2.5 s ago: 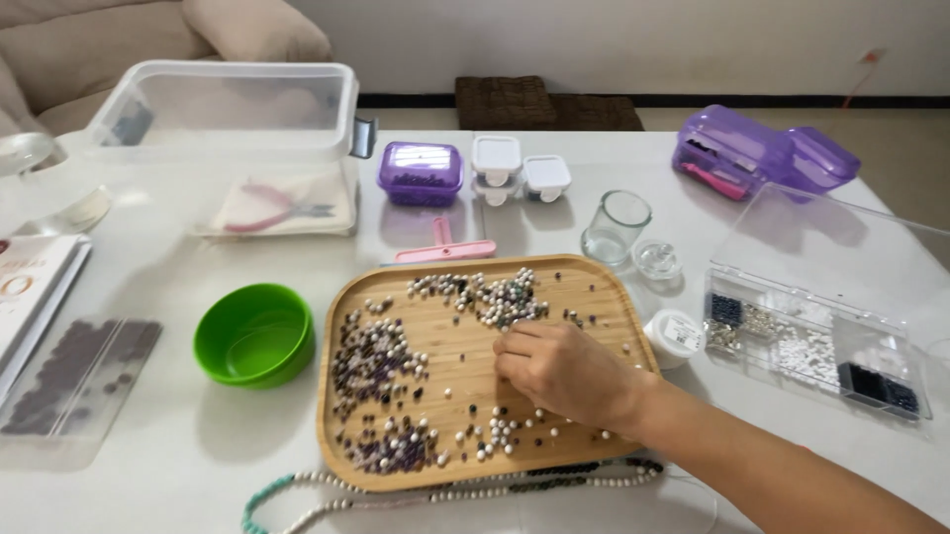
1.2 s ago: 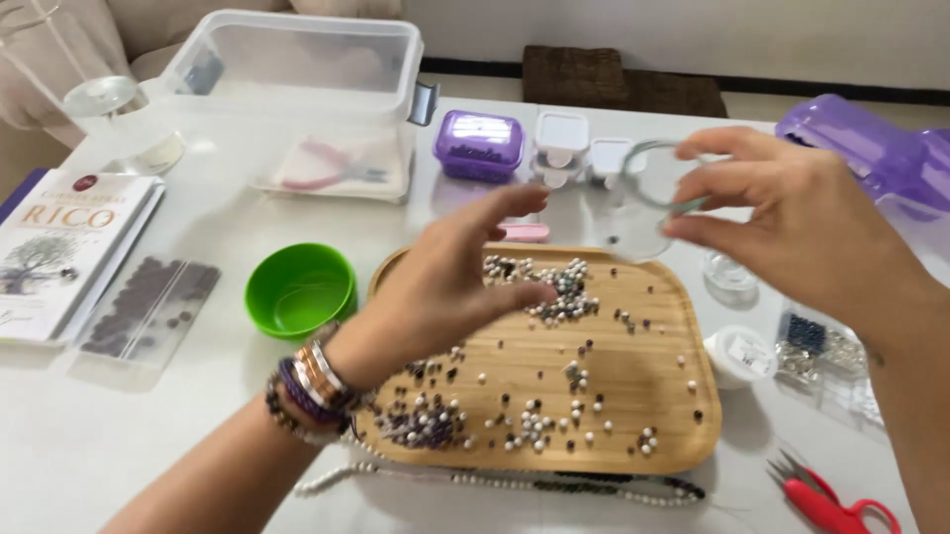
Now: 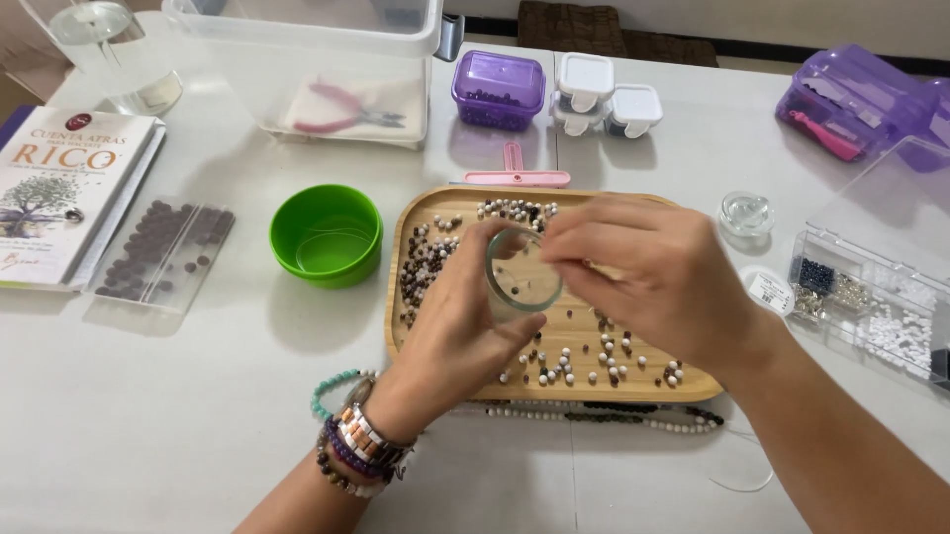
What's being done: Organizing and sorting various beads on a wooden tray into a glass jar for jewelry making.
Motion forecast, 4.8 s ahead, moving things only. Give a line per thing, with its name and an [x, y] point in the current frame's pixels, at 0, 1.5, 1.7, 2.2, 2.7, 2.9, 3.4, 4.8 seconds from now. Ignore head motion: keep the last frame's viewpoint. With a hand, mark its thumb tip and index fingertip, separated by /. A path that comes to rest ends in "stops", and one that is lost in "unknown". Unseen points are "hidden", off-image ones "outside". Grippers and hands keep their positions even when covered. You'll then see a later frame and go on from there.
small clear glass jar: [520, 277] [472, 273] [473, 273] [477, 276] [478, 277] [471, 275] [455, 257] [477, 263]
left hand: [533, 320]/[517, 238] [493, 309]/[472, 231] [496, 313]/[473, 231] [498, 315]/[475, 233] [498, 318]/[475, 233] [497, 317]/[468, 225] [460, 291]/[446, 213] [499, 301]/[484, 212]
right hand: [538, 271]/[537, 267] [542, 345]/[536, 349] [579, 356]/[553, 361] [569, 377]/[560, 380] [570, 329]/[568, 340] [498, 273]/[489, 280] [531, 382]/[523, 378] [560, 351]/[551, 347]

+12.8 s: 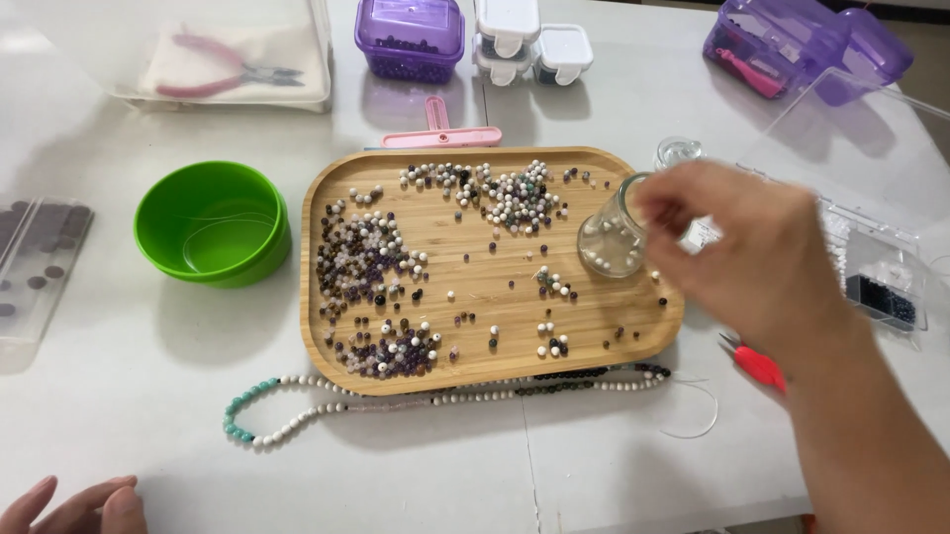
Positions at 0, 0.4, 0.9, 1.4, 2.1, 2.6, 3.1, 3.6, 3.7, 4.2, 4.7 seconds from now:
right hand: [641, 232]/[628, 220] [563, 323]/[546, 323] [557, 321]/[547, 325] [575, 339]/[565, 329] [527, 347]/[508, 342] [572, 279]/[567, 271] [550, 402]/[566, 311] [608, 335]/[599, 291] [622, 325]/[616, 287] [580, 342]/[573, 326] [557, 358]/[539, 359]

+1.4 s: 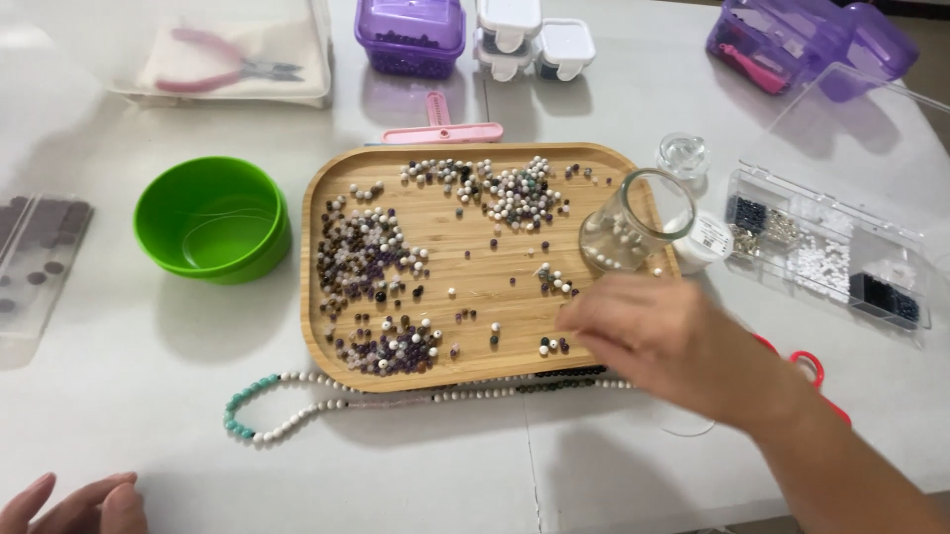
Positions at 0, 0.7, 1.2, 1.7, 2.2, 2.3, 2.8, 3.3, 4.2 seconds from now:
right hand: [577, 338]/[567, 328] [528, 346]/[510, 341] [574, 277]/[569, 270] [552, 401]/[568, 309] [610, 334]/[601, 289] [624, 323]/[618, 285] [582, 341]/[574, 325] [558, 357]/[541, 358] [559, 285]/[542, 270]

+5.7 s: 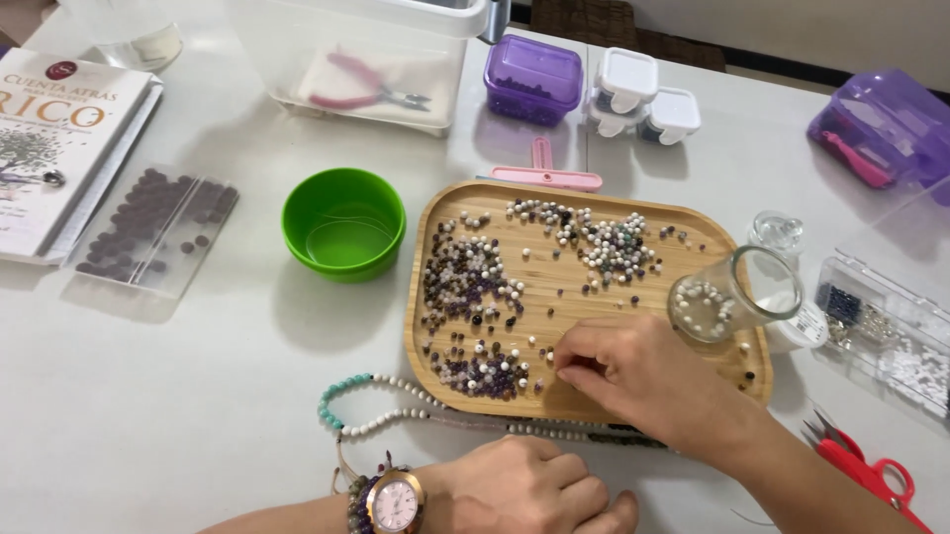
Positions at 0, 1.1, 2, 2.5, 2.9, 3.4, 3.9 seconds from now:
left hand: [609, 514]/[627, 497] [608, 512]/[624, 501] [596, 511]/[610, 506] [600, 511]/[611, 505] [601, 505]/[598, 507] [606, 518]/[600, 503] [597, 507]/[587, 505]
right hand: [558, 373]/[564, 375] [643, 315]/[637, 310] [527, 373]/[483, 325] [537, 359]/[488, 334] [662, 305]/[644, 257] [782, 303]/[774, 242] [532, 396]/[508, 374]

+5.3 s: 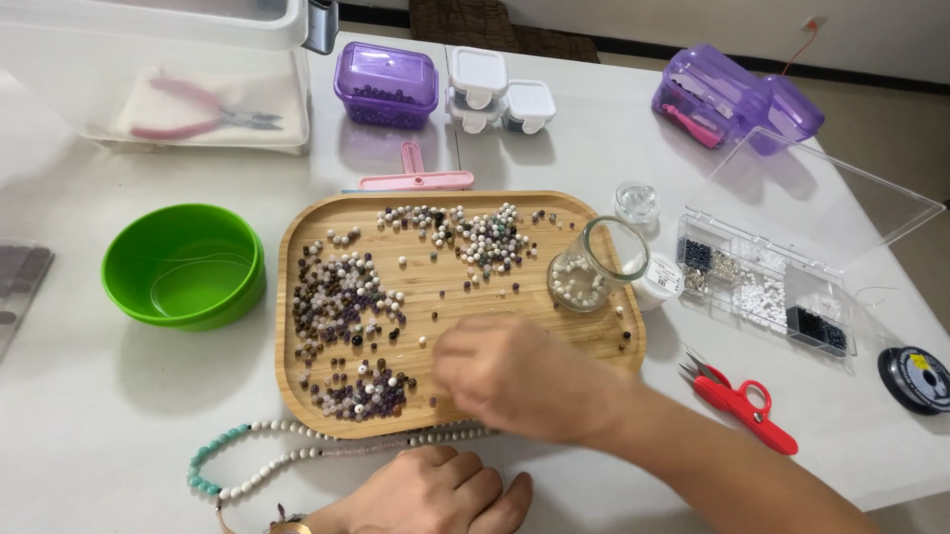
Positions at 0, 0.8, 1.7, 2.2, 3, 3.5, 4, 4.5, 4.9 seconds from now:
left hand: [503, 489]/[520, 483] [507, 481]/[507, 479] [502, 474]/[512, 470] [498, 467]/[511, 459] [502, 483]/[507, 458] [501, 481]/[500, 462] [501, 482]/[501, 471] stops
right hand: [459, 377]/[459, 383] [626, 324]/[614, 312] [650, 261]/[648, 265] [618, 298]/[614, 276] [561, 349]/[541, 318] [541, 386]/[526, 384] [554, 388]/[528, 397] [559, 358]/[551, 349] [567, 300]/[572, 290]

